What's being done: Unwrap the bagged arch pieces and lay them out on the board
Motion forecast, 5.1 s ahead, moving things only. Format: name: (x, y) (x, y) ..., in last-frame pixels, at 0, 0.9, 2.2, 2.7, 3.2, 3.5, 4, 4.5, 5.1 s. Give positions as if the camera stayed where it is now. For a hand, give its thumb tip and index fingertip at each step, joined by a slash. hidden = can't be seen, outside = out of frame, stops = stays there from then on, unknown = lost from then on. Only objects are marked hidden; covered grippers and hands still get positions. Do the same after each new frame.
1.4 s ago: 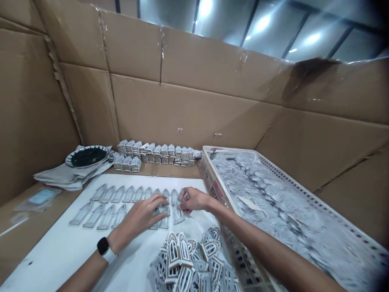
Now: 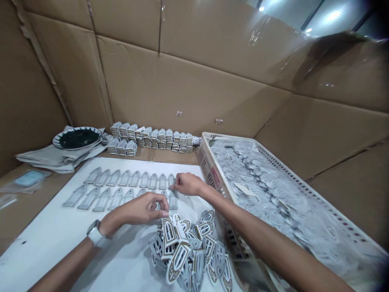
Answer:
white arch window piece: hidden (170, 190) (183, 198) (177, 202) stops
left hand: (170, 215)/(166, 216) (162, 182)/(160, 180) (166, 197)/(170, 193) (166, 197)/(170, 193) (168, 207)/(173, 203) (169, 207)/(172, 203) (168, 207)/(172, 203) (173, 217)/(172, 208) (142, 223)/(147, 204)
right hand: (171, 189)/(178, 189) (167, 184)/(160, 180) (188, 195)/(186, 187) (185, 198)/(184, 191) (185, 198)/(182, 191) (186, 198)/(183, 192) (199, 203)/(194, 201) (194, 196)/(190, 194) (190, 186)/(187, 182)

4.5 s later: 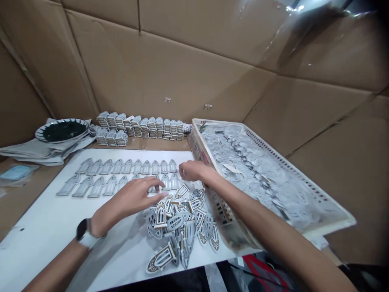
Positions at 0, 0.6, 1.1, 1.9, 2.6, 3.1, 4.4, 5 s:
white arch window piece: hidden (127, 193) (49, 225) (50, 212) stops
white arch window piece: hidden hidden hidden hidden (100, 221) (84, 223) (65, 215) (65, 215)
white arch window piece: hidden hidden hidden hidden (154, 220) (154, 220) (155, 216) (106, 224)
left hand: (165, 195)/(164, 189) (135, 200)/(139, 185) (63, 226)/(51, 219) (138, 231)/(134, 210) (114, 221)/(106, 211) (85, 240)/(84, 223) (160, 219)/(155, 203) (111, 227)/(98, 220)
right hand: (186, 178)/(182, 177) (182, 169)/(179, 167) (179, 170)/(177, 166) (180, 169)/(178, 164) (179, 170)/(176, 164) stops

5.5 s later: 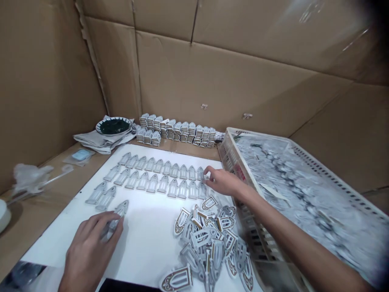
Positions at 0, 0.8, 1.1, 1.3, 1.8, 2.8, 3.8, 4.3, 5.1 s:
white arch window piece: (115, 219) (123, 200) stops
white arch window piece: (182, 221) (182, 221) (179, 222) (171, 224) (141, 208) (134, 202) stops
white arch window piece: hidden hidden hidden hidden hidden (197, 216) (164, 207) (146, 204) (151, 205)
left hand: (120, 221)/(119, 218) (173, 225)/(177, 210) (179, 230)/(191, 207) (178, 226)/(182, 207) (132, 223)/(143, 210) (201, 220)/(201, 206) (163, 216)/(169, 212) (139, 221)/(151, 215) (200, 211)/(207, 203)
right hand: (208, 181)/(206, 175) (208, 180)/(207, 174) (208, 181)/(207, 174) (209, 180)/(206, 173) (208, 180)/(206, 174) (208, 184)/(205, 182) (207, 184)/(204, 183) (204, 184)/(200, 185) (207, 182)/(200, 180)

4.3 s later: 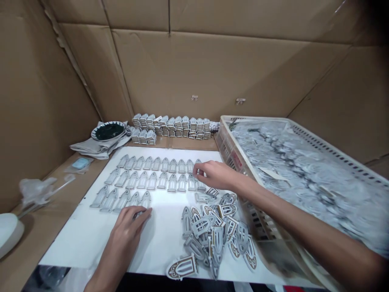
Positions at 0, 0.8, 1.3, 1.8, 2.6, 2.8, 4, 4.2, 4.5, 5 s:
white arch window piece: hidden hidden (202, 194) (161, 211) (158, 199) stops
white arch window piece: hidden hidden hidden hidden (187, 219) (185, 224) (165, 205) (166, 198) stops
white arch window piece: hidden hidden hidden hidden hidden hidden (191, 219) (188, 220) (178, 231) (182, 207)
left hand: (141, 218)/(151, 211) (198, 202)/(205, 193) (200, 199)/(206, 192) (169, 223)/(164, 217) (171, 214)/(167, 207) (181, 230)/(191, 213) (169, 215)/(179, 205) (183, 221)/(189, 211) (181, 234)/(188, 230) (182, 219)/(182, 219)
right hand: (200, 175)/(196, 177) (201, 173)/(195, 173) (204, 168)/(197, 165) (203, 166)/(196, 164) (205, 167)/(199, 164) (205, 166)/(200, 164) (203, 168)/(198, 166) (204, 167)/(198, 166) (204, 167)/(198, 166) (203, 171)/(198, 172)

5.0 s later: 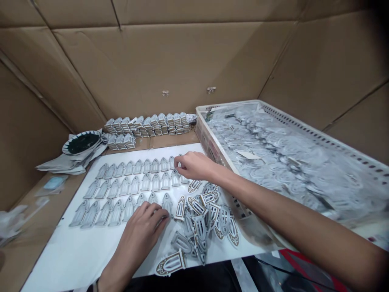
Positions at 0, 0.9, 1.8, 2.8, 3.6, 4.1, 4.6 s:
white arch window piece: (181, 208) (179, 208) (172, 206) hidden (174, 201) stops
white arch window piece: hidden hidden hidden (200, 174) (54, 259) (62, 255) (66, 247)
left hand: (166, 218)/(167, 217) (176, 217)/(192, 195) (175, 211)/(177, 202) (202, 180)/(200, 175) (50, 270)/(37, 269) (68, 261)/(59, 262) (174, 275)/(172, 251)
right hand: (181, 167)/(177, 169) (181, 169)/(178, 170) (182, 170)/(179, 172) (194, 147)/(191, 145) (193, 150)/(193, 149) stops

